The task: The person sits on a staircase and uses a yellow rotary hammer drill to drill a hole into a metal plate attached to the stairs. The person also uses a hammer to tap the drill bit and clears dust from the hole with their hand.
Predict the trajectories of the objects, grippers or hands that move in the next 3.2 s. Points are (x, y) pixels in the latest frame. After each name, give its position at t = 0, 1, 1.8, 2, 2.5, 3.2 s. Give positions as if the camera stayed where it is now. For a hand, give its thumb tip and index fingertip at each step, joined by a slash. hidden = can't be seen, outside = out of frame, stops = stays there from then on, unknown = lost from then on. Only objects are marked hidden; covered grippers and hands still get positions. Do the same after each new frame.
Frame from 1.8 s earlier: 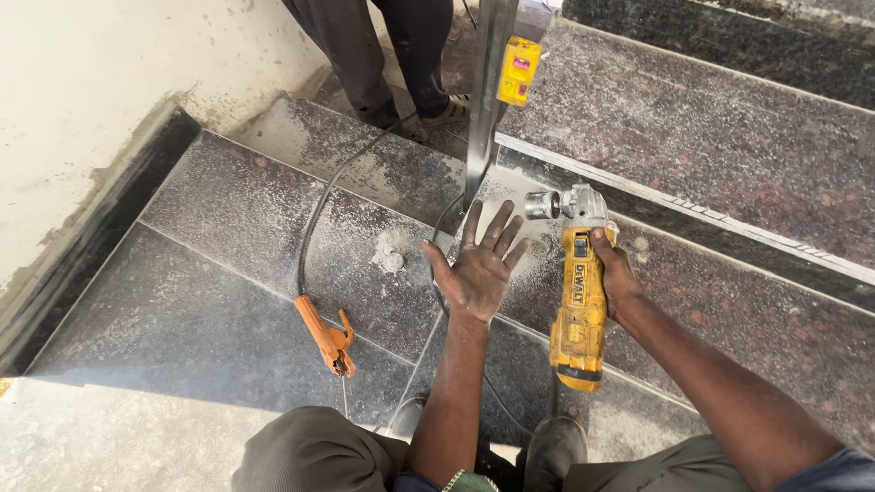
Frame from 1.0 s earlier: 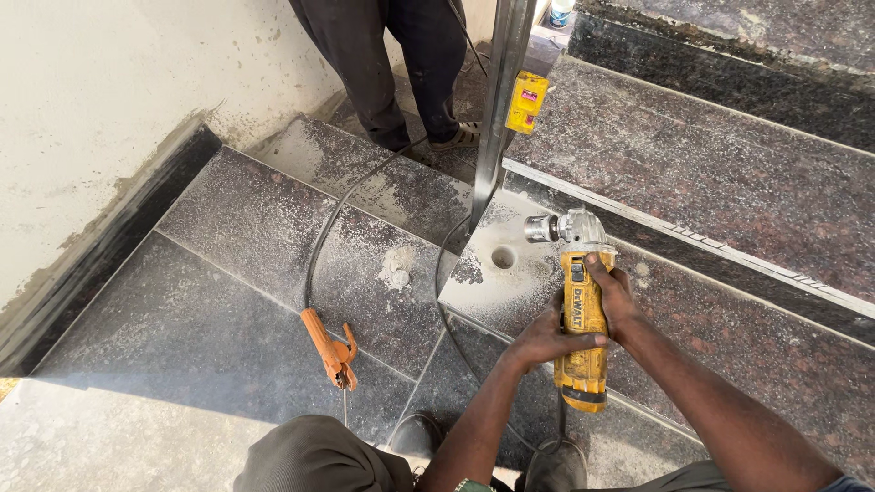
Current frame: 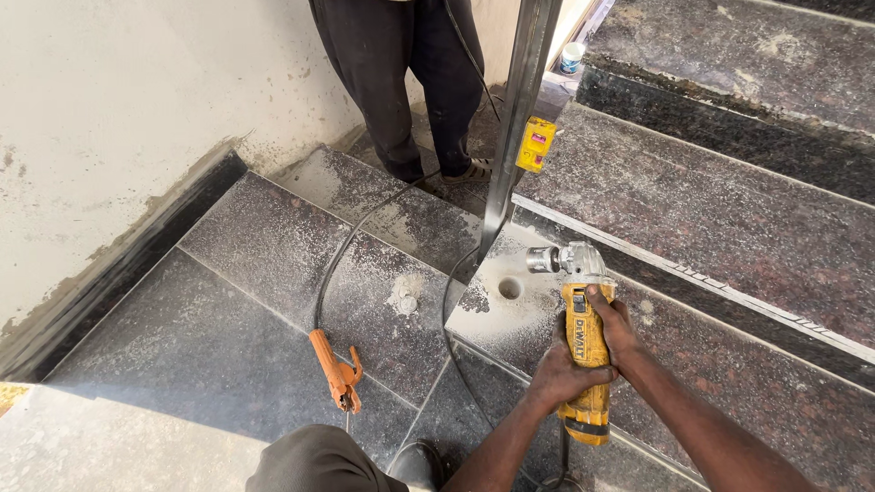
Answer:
yellow DeWalt grinder with core bit: (585, 339) (590, 352) (591, 364) (590, 354) (615, 352) (620, 349)
left hand: (614, 377)/(569, 314) (620, 396)/(605, 360) (625, 392)/(589, 353) (627, 389)/(560, 334) (537, 290)/(528, 276) (568, 341)/(584, 352)
right hand: (590, 291)/(577, 313) (559, 320)/(574, 318) (559, 328)/(576, 333) (589, 304)/(582, 330) (651, 293)/(591, 317) (597, 341)/(623, 315)

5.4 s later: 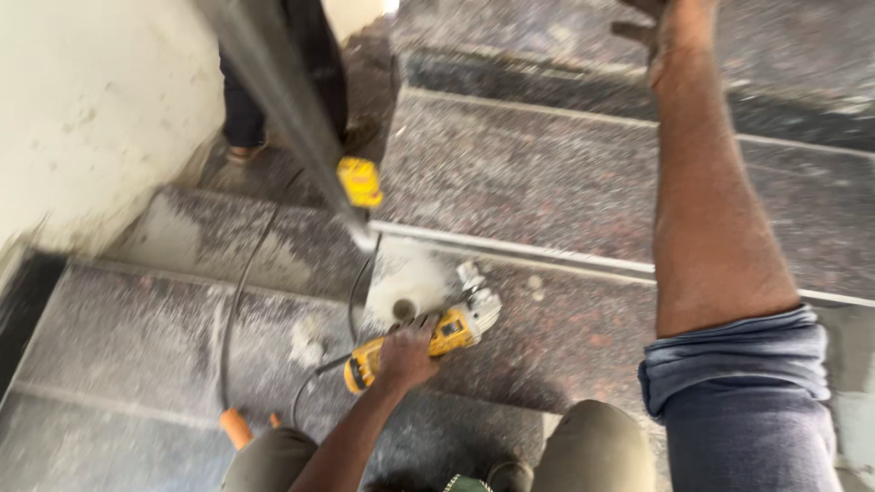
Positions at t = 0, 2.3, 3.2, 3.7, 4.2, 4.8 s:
yellow DeWalt grinder with core bit: (427, 339) (451, 355) (431, 345) (439, 328) (415, 342) (380, 351)
metal-handled hammer: hidden hidden (749, 239) (710, 362) (653, 393) (558, 445)
left hand: (441, 362)/(432, 313) (443, 366)/(435, 328) (462, 360)/(449, 321) (471, 343)/(452, 299) (447, 343)/(430, 316) (402, 338)/(382, 318)

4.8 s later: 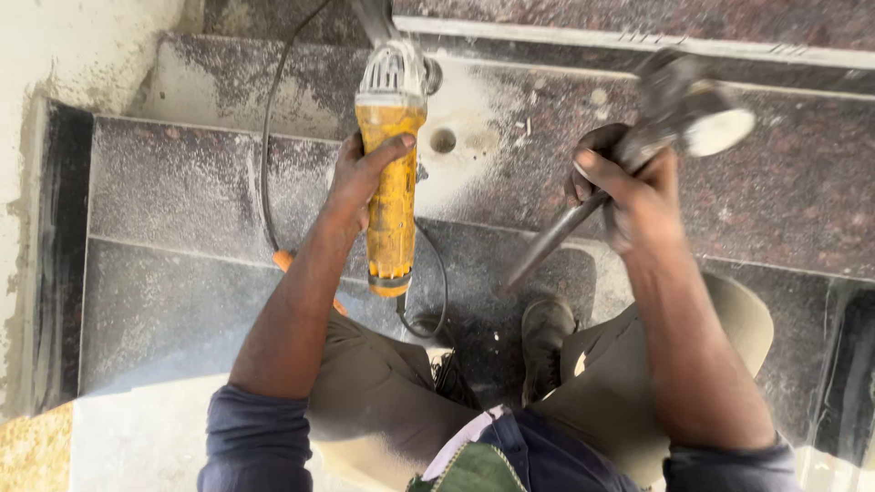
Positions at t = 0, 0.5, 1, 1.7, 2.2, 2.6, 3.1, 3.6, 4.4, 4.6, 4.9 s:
yellow DeWalt grinder with core bit: (391, 167) (375, 171) (368, 163) (371, 167) (371, 170) (373, 171) (388, 171) (403, 170) (412, 174) (413, 163) (420, 173)
metal-handled hammer: (629, 157) (574, 182) (554, 189) (554, 189) (554, 189) (594, 190) (541, 171) (553, 162) (524, 177) (515, 182) (501, 193)
left hand: (414, 145)/(393, 129) (394, 137)/(378, 125) (385, 132)/(365, 123) (385, 138)/(372, 130) (386, 138)/(372, 132) (389, 132)/(375, 131) (414, 149)/(402, 138) (433, 149)/(422, 133) (440, 154)/(434, 139) (430, 140)/(435, 137) (436, 146)/(441, 142)
right hand: (587, 167)/(585, 151) (594, 159)/(606, 143) (533, 132)/(540, 117) unknown

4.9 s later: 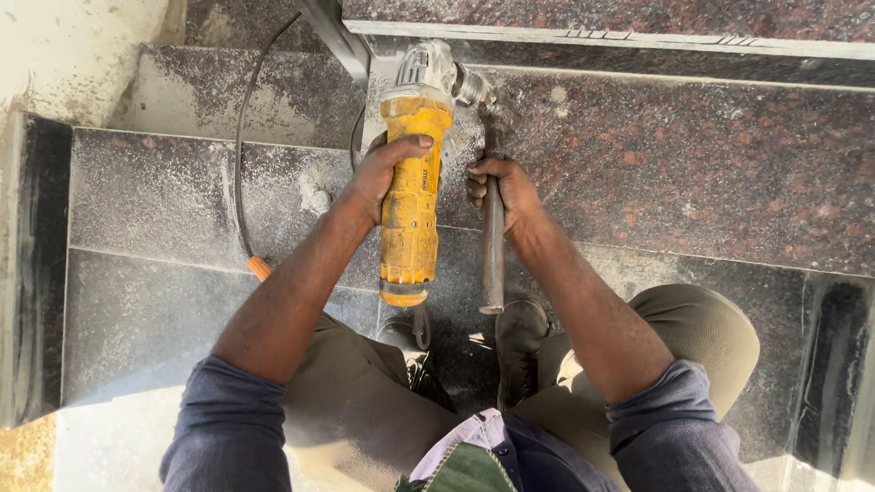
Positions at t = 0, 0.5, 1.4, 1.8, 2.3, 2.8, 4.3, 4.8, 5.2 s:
yellow DeWalt grinder with core bit: (412, 172) (419, 166) (428, 172) (437, 180) (416, 174) (415, 178) (437, 162) (487, 190) (510, 197)
metal-handled hammer: (494, 191) (501, 188) (505, 179) (508, 182) (504, 187) (506, 192) (568, 154) (587, 162) (587, 162)
left hand: (428, 145)/(433, 141) (428, 137)/(437, 138) (446, 150)/(436, 134) (453, 155)/(437, 135) (408, 147)/(439, 148) (406, 147)/(441, 151) (460, 192)/(425, 148) (476, 192)/(457, 160) (392, 116)/(389, 108)
right hand: (477, 164)/(482, 157) (477, 164)/(480, 156) (492, 181)/(505, 157) (490, 177)/(504, 159) (485, 172)/(488, 161) (482, 171)/(488, 161) (556, 174)/(575, 131) (511, 161)/(473, 158) (564, 139)/(486, 177)

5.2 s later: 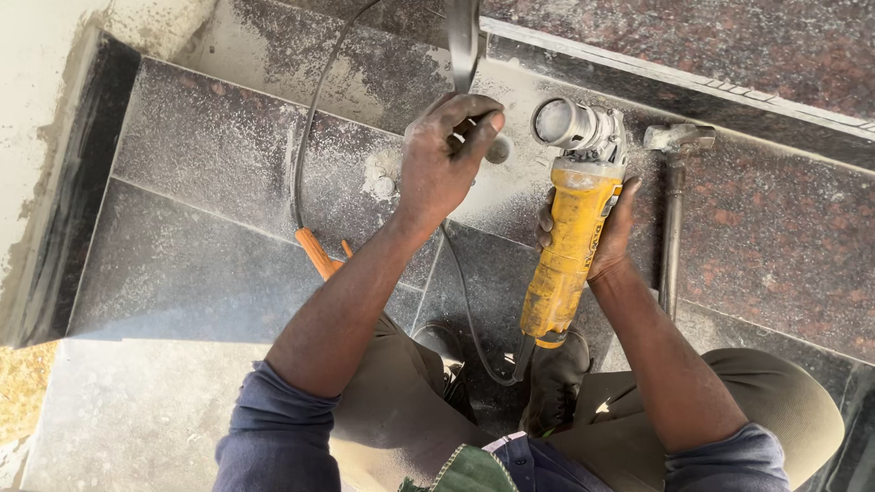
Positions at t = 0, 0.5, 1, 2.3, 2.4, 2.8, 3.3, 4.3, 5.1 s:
left hand: (499, 121)/(496, 111) (489, 134)/(487, 126) (471, 136)/(477, 122) (442, 108)/(467, 125) (437, 106)/(470, 121) (450, 109)/(486, 121) (487, 128)/(490, 119) (476, 122)/(482, 109) (449, 110)/(483, 125)
right hand: (647, 180)/(556, 198) (626, 179)/(540, 198) (585, 179)/(572, 186) (559, 181)/(586, 172) (561, 183)/(588, 170) (572, 177)/(590, 166) (629, 159)/(568, 176) (601, 170)/(552, 187) (553, 191)/(586, 170)

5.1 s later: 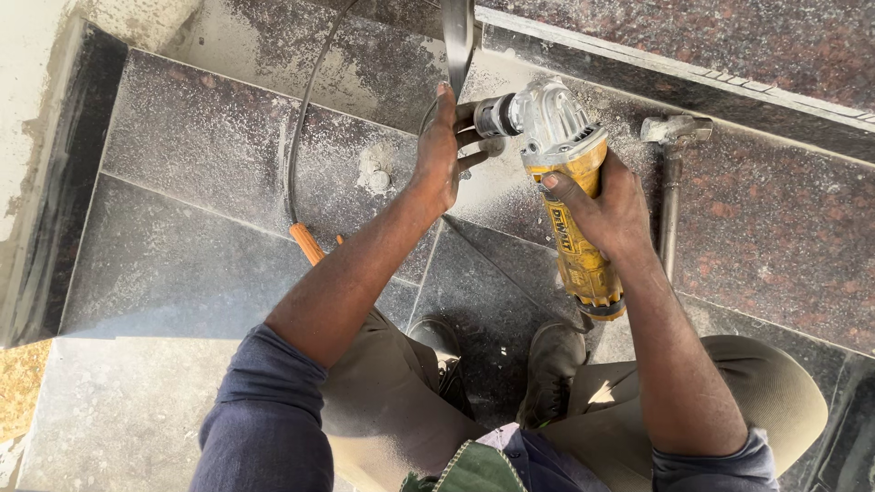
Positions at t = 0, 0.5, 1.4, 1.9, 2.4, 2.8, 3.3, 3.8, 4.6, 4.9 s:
yellow DeWalt grinder with core bit: (574, 201) (601, 189) (629, 181) (561, 198) (549, 194) (556, 193) (552, 196) (559, 200) (551, 196) (551, 198)
left hand: (440, 100)/(474, 116) (447, 114)/(456, 117) (588, 211)/(560, 146) (577, 258)/(528, 182) (566, 252)/(517, 175) (569, 254)/(519, 174) (568, 263)/(518, 170) (571, 273)/(529, 175) (556, 266)/(522, 175) (559, 266)/(523, 170)
right hand: (544, 181)/(576, 161) (581, 161)/(612, 152) (683, 133)/(643, 127) (573, 157)/(568, 160) (561, 154)/(553, 153) (570, 150)/(556, 152) (600, 143)/(557, 145) (589, 153)/(557, 158) (568, 157)/(553, 157) (560, 164)/(549, 158)

